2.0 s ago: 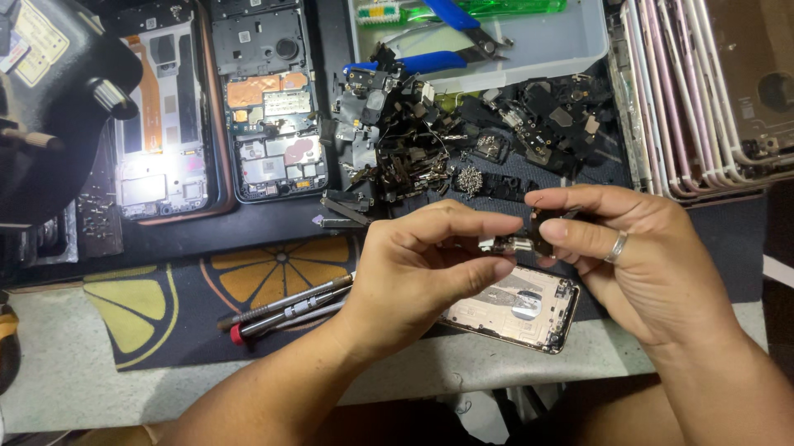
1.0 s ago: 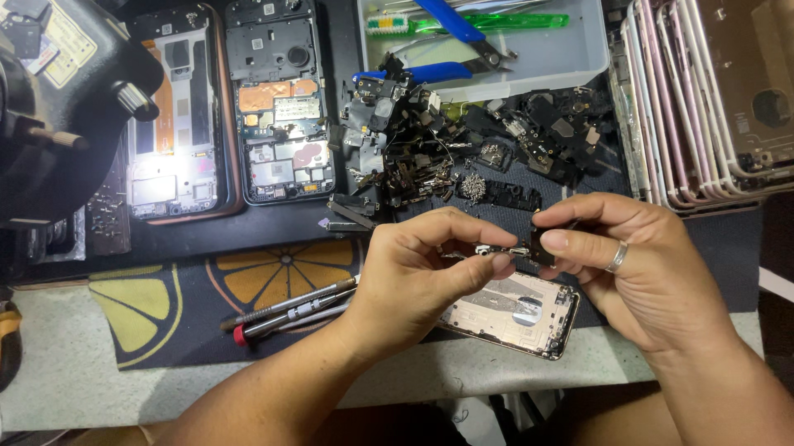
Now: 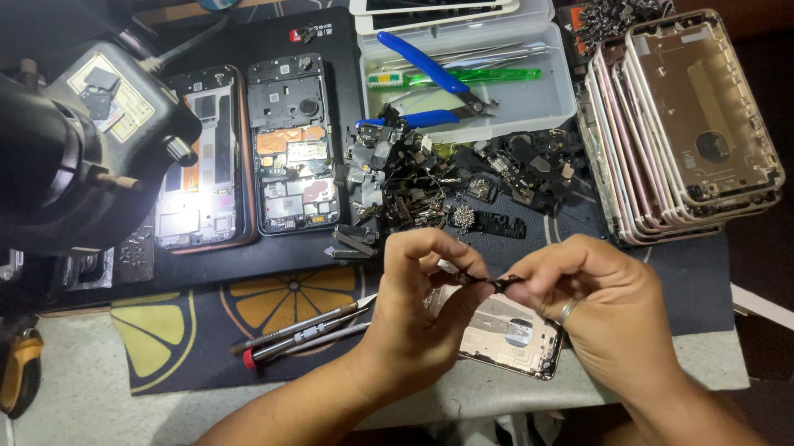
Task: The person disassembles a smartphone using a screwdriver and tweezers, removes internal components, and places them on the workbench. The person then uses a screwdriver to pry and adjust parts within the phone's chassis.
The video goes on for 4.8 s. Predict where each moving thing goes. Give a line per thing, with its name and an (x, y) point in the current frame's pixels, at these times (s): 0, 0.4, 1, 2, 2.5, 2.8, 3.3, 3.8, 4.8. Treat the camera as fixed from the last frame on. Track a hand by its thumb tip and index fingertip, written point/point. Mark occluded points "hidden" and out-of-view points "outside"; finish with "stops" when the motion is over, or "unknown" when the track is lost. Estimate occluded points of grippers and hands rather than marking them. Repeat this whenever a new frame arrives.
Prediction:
black flex cable with metal connectors: (494, 282) (497, 295) (483, 254) (492, 285) (505, 276) (506, 274) (507, 301) (528, 264) (385, 158)
left hand: (487, 290)/(456, 248) (486, 292)/(453, 261) (470, 268)/(425, 212) (482, 284)/(456, 256) (500, 284)/(464, 242) (500, 290)/(468, 239) (499, 303)/(466, 275) (510, 300)/(468, 240) (506, 377)/(521, 368)
right hand: (524, 294)/(534, 286) (520, 301)/(565, 303) (516, 285)/(532, 214) (516, 287)/(544, 246) (532, 284)/(583, 260) (532, 284)/(575, 249) (534, 302)/(583, 271) (563, 273)/(592, 261) (416, 159)/(417, 143)

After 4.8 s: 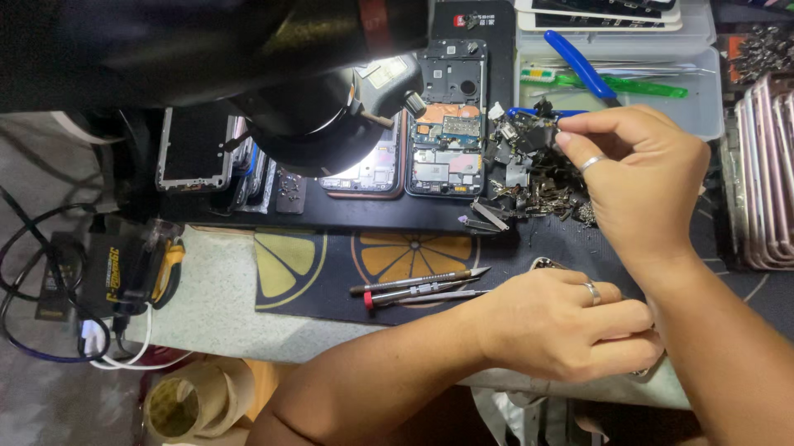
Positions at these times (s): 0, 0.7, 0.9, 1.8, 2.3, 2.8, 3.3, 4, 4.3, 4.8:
gold phone back housing: (583, 310) (583, 310) (585, 314) (653, 276) (657, 279) (662, 281) (664, 279) (646, 246) (646, 240) (650, 240)
left hand: (619, 354)/(640, 347) (602, 315)/(631, 300) (614, 265)/(613, 252) (611, 264)/(619, 254) (620, 296)/(609, 285) (628, 301)/(618, 293) (628, 301)/(619, 291) (602, 263)/(598, 249) (597, 259)/(595, 235) (596, 255)/(575, 218)
right hand: (563, 137)/(570, 121) (693, 228)/(699, 232) (643, 390)/(662, 315) (707, 279)/(718, 213) (689, 253)/(676, 209) (694, 250)/(666, 217) (695, 248)/(665, 214) (688, 238)/(686, 201) stops

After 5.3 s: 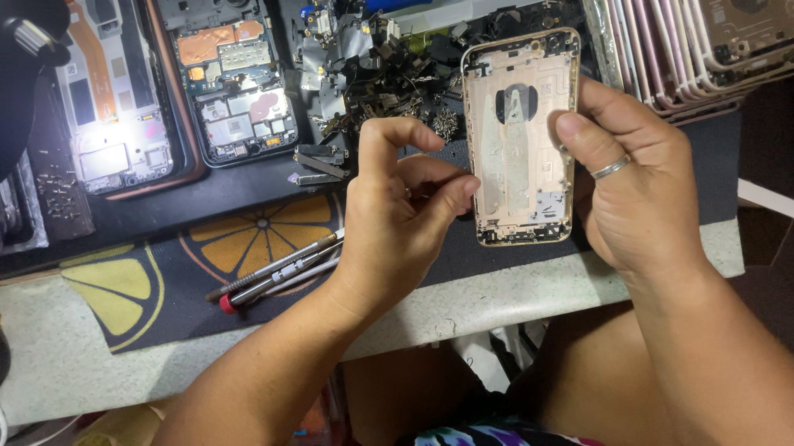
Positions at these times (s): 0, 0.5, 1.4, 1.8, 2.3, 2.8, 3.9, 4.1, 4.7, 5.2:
gold phone back housing: (521, 139) (523, 145) (534, 145) (563, 197) (555, 213) (560, 210) (448, 248) (446, 255) (419, 246) (421, 256)
red-capped precision screwdriver: (283, 275) (283, 275) (283, 275) (283, 275) (283, 275) (283, 275) (255, 270) (259, 264) (228, 263) (329, 247)
left hand: (468, 180)/(426, 143) (468, 177)/(425, 144) (470, 194)/(442, 139) (461, 196)/(441, 133) (456, 198)/(447, 142) (459, 197)/(447, 142) (224, 313)/(212, 309) (221, 302)/(218, 281) (201, 277)/(153, 280) (358, 252)/(352, 244)
right hand: (563, 124)/(555, 81) (565, 136)/(557, 88) (582, 123)/(566, 85) (601, 207)/(599, 106) (597, 245)/(612, 96) (600, 242)/(593, 140) (521, 267)/(448, 249) (514, 277)/(446, 254) (500, 273)/(431, 243) (503, 291)/(435, 255)

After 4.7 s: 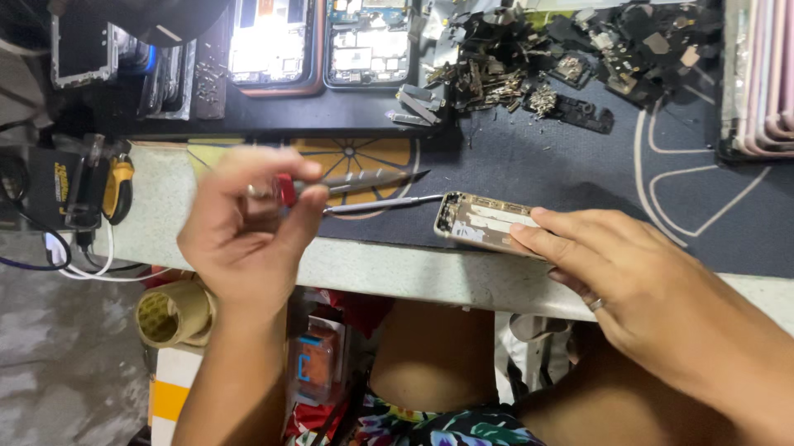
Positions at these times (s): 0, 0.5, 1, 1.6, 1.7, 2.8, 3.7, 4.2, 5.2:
gold phone back housing: (506, 228) (504, 239) stops
red-capped precision screwdriver: (341, 185) (425, 198) (434, 271) (446, 259) (447, 259) (452, 261) (449, 257) (452, 255) (454, 240)
left hand: (322, 185)/(292, 171) (451, 207)/(452, 192) (455, 254)/(446, 271) (465, 251)/(466, 265) (464, 255)/(469, 264) (476, 277)/(477, 269) (470, 281)/(473, 275) (471, 288)/(472, 272) (466, 262)/(462, 263)
right hand: (581, 280)/(520, 227) (579, 300)/(519, 241) (576, 306)/(520, 243) (576, 311)/(518, 243) (575, 311)/(518, 244) (573, 307)/(521, 245) (579, 310)/(515, 243) stops

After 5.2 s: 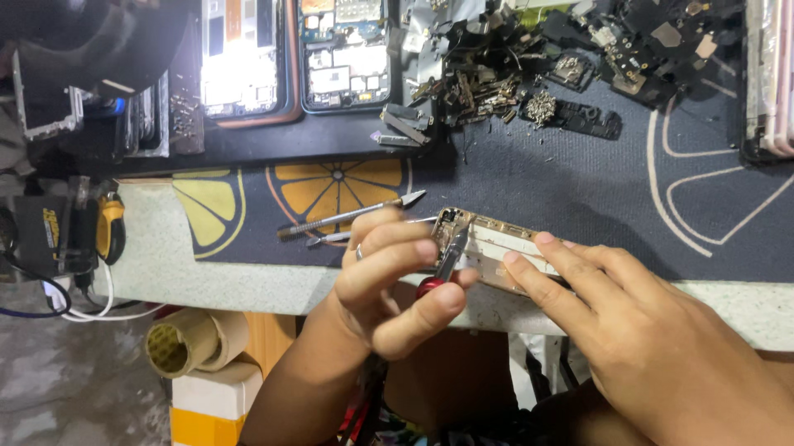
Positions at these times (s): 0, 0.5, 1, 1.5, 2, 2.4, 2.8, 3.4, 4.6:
gold phone back housing: (502, 254) (503, 256) (501, 252) (508, 261) (515, 260) (516, 262) (513, 265) (504, 263) (514, 268)
red-capped precision screwdriver: (448, 263) (445, 275) (375, 223) (543, 28) (539, 14) (536, 23) (387, 197) (443, 299) (464, 300)
left hand: (460, 287)/(450, 300) (469, 292)/(457, 293) (421, 227)/(346, 233) (539, 95)/(602, 26) (536, 89)/outside (547, 87)/outside (446, 214)/(444, 209) (466, 292)/(443, 313) (485, 306)/(474, 321)
right hand: (590, 330)/(514, 259) (590, 326)/(516, 257) (584, 317)/(518, 256) (587, 321)/(528, 259) (595, 323)/(542, 260) (596, 326)/(543, 263) (588, 321)/(530, 265) (564, 322)/(536, 265) (567, 324)/(542, 264)

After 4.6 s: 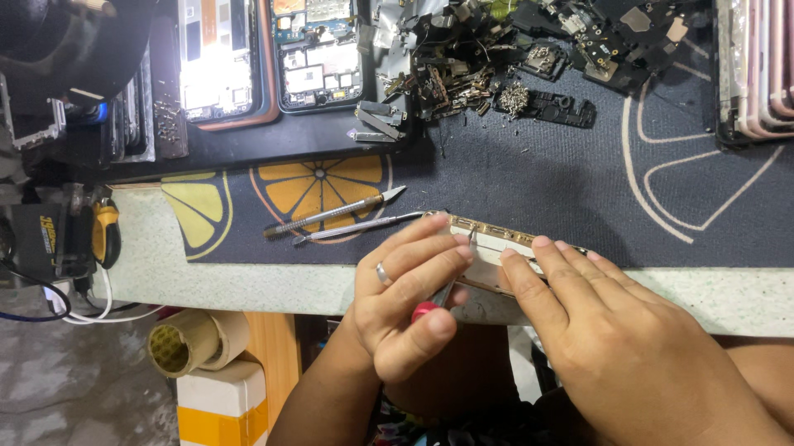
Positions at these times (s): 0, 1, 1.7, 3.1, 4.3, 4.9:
gold phone back housing: (499, 258) (492, 253) (493, 250) (497, 253) (547, 233) (552, 234)
red-capped precision screwdriver: (442, 291) (448, 288) (457, 297) (334, 198) (538, 97) (523, 157)
left hand: (466, 297)/(449, 312) (481, 310)/(451, 316) (469, 315)/(467, 326) (424, 189)/(405, 178) (520, 165)/(542, 158) (496, 208)/(485, 201)
right hand: (553, 312)/(526, 253) (556, 312)/(523, 252) (554, 307)/(524, 248) (555, 307)/(527, 253) (601, 287)/(582, 226) (594, 291)/(582, 222)

